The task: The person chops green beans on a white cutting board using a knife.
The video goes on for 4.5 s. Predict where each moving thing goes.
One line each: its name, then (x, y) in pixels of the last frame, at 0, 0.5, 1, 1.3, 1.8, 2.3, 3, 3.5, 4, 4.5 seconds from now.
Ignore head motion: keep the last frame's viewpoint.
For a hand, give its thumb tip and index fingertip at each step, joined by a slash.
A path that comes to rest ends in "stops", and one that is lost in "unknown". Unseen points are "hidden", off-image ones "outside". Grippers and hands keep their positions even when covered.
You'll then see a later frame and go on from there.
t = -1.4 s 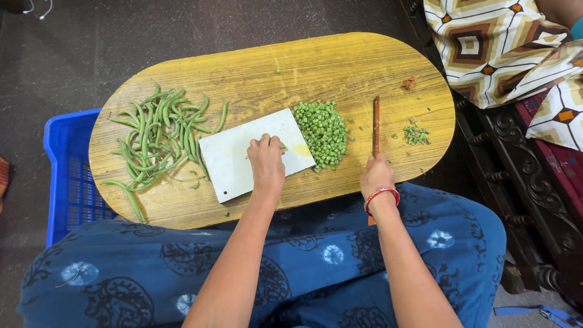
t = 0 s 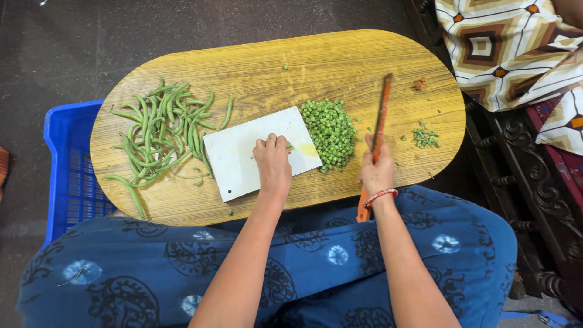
knife with orange handle: (376, 148) (374, 153) (381, 142) (377, 138) (382, 142) (315, 159) (300, 169) (299, 168) (303, 174) (305, 172)
left hand: (283, 152)/(287, 146) (283, 151)/(288, 144) (283, 153)/(289, 145) (284, 153)/(290, 145) (285, 151)/(290, 142) (281, 159)/(282, 140) (280, 160)/(283, 142) (281, 160)/(280, 142) (280, 155)/(278, 150) (284, 160)/(282, 159)
right hand: (369, 152)/(371, 139) (370, 157)/(375, 145) (374, 142)/(377, 134) (370, 138)/(371, 129) (373, 140)/(375, 133) (317, 171)/(320, 169) (306, 188)/(311, 188) (309, 194)/(310, 184) (315, 206)/(317, 197) (317, 199)/(320, 195)

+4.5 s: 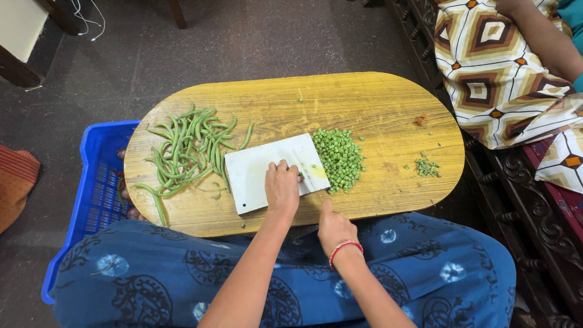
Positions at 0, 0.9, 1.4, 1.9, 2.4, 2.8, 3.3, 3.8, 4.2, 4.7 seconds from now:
knife with orange handle: (315, 190) (311, 191) (339, 183) (322, 185) (318, 179) (324, 185) (321, 184) (317, 180) (317, 188) (333, 183)
small bunch of green beans: (299, 175) (300, 173) (301, 173) (308, 165) stops
left hand: (297, 178)/(295, 177) (292, 177)/(293, 174) (293, 178)/(294, 173) (301, 167)/(304, 161) (302, 166)/(304, 160) (301, 166)/(302, 160) (300, 167)/(301, 159) (298, 166)/(300, 158) (293, 172)/(296, 164) (301, 171)/(299, 165)
right hand: (326, 216)/(328, 212) (320, 217)/(321, 207) (340, 197)/(345, 198) (325, 200)/(330, 203) (325, 200)/(327, 196) (337, 211)/(336, 203) (328, 202)/(333, 200) (324, 200)/(326, 194) (331, 215)/(330, 204) (340, 205)/(341, 199)

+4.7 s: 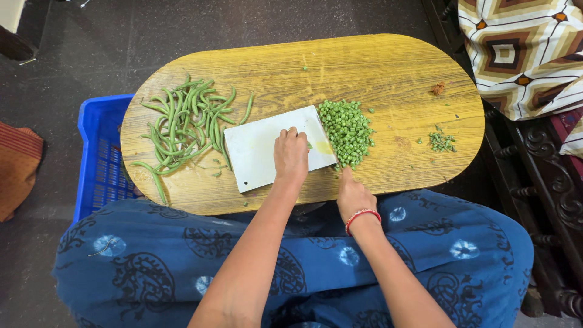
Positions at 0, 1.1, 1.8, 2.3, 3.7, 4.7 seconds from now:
knife with orange handle: (338, 161) (327, 157) (329, 158) (324, 157) (322, 158) (319, 157)
right hand: (345, 184)/(346, 179) (339, 183)/(338, 174) (334, 175)/(340, 177) (331, 177)/(333, 174) (333, 183)/(333, 174) (328, 180)/(330, 175)

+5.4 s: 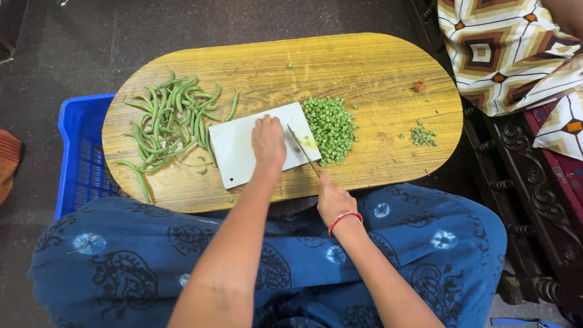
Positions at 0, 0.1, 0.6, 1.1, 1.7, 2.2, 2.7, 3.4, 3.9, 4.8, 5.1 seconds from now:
knife with orange handle: (312, 165) (315, 163) (311, 165) (312, 163) (318, 160) (317, 161) (307, 163) (308, 159) (307, 161) (304, 157) (303, 157)
left hand: (278, 133)/(278, 127) (278, 133)/(276, 129) (277, 137)/(277, 130) (267, 151)/(267, 149) (293, 146)/(288, 142) (292, 149)/(287, 146) (285, 148)/(287, 144) (287, 151)/(288, 144) (288, 147)/(291, 145) (287, 144)/(288, 140) (287, 143)/(288, 140)
right hand: (323, 188)/(325, 185) (325, 186)/(327, 182) (317, 179)/(322, 177) (317, 177)/(321, 176) (321, 171)/(326, 173) (319, 173)/(325, 175) (313, 178)/(319, 178) (314, 175)/(319, 175) (314, 179)/(319, 179) (310, 173)/(315, 174) (310, 175)/(314, 174)

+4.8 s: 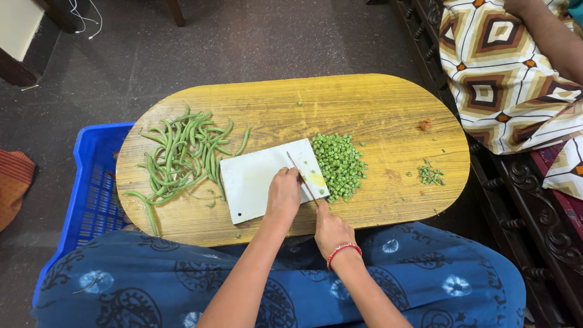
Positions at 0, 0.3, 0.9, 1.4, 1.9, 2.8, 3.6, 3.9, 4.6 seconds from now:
right hand: (318, 212)/(323, 213) (318, 213)/(322, 212) (317, 209)/(322, 211) (317, 212)/(322, 212) (318, 213)/(322, 209) (327, 225)/(330, 221) (323, 212)/(328, 211) (315, 215)/(320, 214) (317, 218)/(323, 216)

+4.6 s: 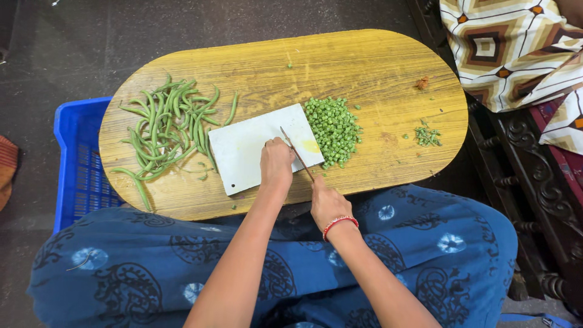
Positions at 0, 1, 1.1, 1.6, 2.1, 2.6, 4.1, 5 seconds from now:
knife with orange handle: (307, 170) (305, 160) (301, 152) (296, 156) (296, 156) (296, 156) (286, 147) (351, 124)
long curved green bean: (136, 180) (136, 180) (136, 180) (136, 180) (136, 180) (132, 188) (205, 144) (254, 146)
left hand: (287, 155)/(282, 150) (278, 197)/(278, 197) (277, 197)/(278, 197) (293, 213)/(288, 206) (245, 213)/(245, 201) (118, 178)/(118, 171) (188, 148)/(196, 145) (204, 123)/(212, 118)
right hand: (313, 188)/(318, 185) (303, 166)/(306, 148) (302, 163)/(302, 145) (289, 222)/(281, 209) (421, 141)/(417, 142) (404, 144)/(406, 140) (313, 170)/(314, 147) (358, 158)/(361, 142)

